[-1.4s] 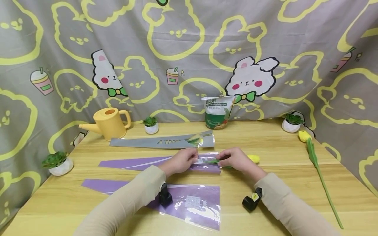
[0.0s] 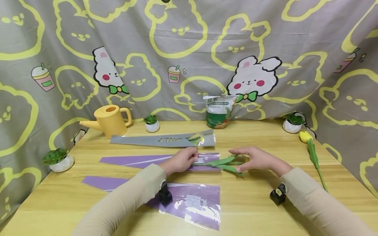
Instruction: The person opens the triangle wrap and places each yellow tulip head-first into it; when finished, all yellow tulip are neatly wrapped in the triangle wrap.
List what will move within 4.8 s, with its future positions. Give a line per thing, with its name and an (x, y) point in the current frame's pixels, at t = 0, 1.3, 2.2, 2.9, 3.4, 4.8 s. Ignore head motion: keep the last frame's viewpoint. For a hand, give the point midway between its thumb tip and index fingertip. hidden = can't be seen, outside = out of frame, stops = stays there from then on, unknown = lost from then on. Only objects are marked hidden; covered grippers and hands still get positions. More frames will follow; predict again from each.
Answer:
yellow tulip with green stem: (217, 163) (216, 168) (209, 163) (205, 162) stops
right hand: (234, 161) (234, 170) (224, 164) (218, 163) (224, 159) (231, 159)

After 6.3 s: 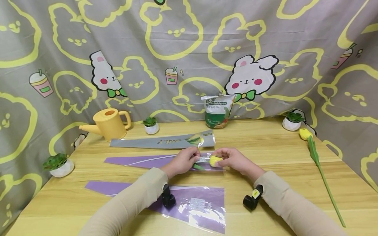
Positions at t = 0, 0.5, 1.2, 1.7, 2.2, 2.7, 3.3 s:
yellow tulip with green stem: (195, 165) (194, 165) (195, 165) (191, 164) (189, 162) (183, 159) (183, 159)
left hand: (199, 159) (199, 159) (199, 159) (197, 158) (194, 156) (194, 156) (191, 144)
right hand: (215, 161) (223, 158) (222, 162) (215, 161) (209, 159) (222, 156) (288, 159)

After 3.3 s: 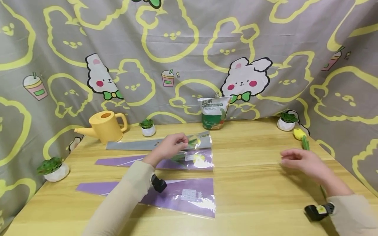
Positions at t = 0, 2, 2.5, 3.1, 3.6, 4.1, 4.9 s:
yellow tulip with green stem: (312, 163) (317, 172) (312, 167) (305, 159) (299, 147) (284, 147) (255, 156)
left hand: (188, 146) (200, 194) (198, 193) (198, 189) (196, 185) stops
right hand: (283, 159) (322, 180) unknown

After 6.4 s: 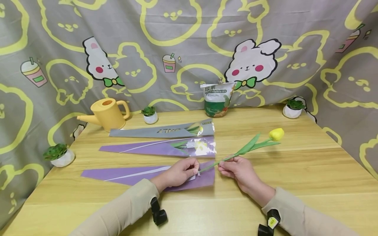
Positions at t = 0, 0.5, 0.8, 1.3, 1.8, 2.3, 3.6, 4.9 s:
yellow tulip with green stem: (236, 155) (227, 157) (223, 161) (223, 161) (224, 161) (223, 161) (217, 172) (211, 172)
left hand: (197, 173) (198, 173) (198, 173) (197, 174) (197, 174) (197, 174) (201, 172) (205, 175)
right hand: (221, 165) (217, 169) (218, 168) (231, 152) (236, 151) (236, 157) (230, 175) (223, 170)

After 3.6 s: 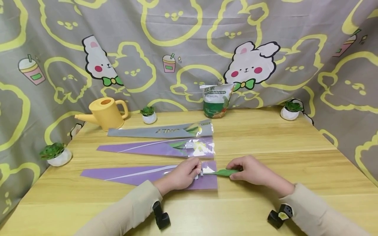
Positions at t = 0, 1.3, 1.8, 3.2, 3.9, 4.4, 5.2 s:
yellow tulip with green stem: (216, 172) (210, 172) (210, 172) (206, 172) (200, 172) (197, 174) (195, 174)
right hand: (229, 175) (221, 170) (243, 170) (235, 175) (227, 177) (222, 178) (221, 175)

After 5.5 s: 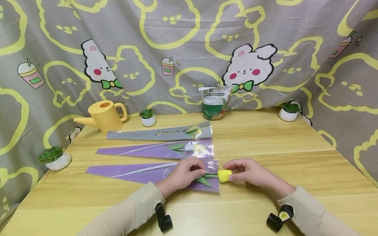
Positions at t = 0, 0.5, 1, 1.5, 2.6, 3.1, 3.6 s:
yellow tulip with green stem: (194, 177) (194, 178) (193, 176) (188, 177) (180, 175) (177, 174) (175, 173)
right hand: (227, 175) (228, 176) (227, 175) (222, 173) (215, 174) (214, 174) (212, 173)

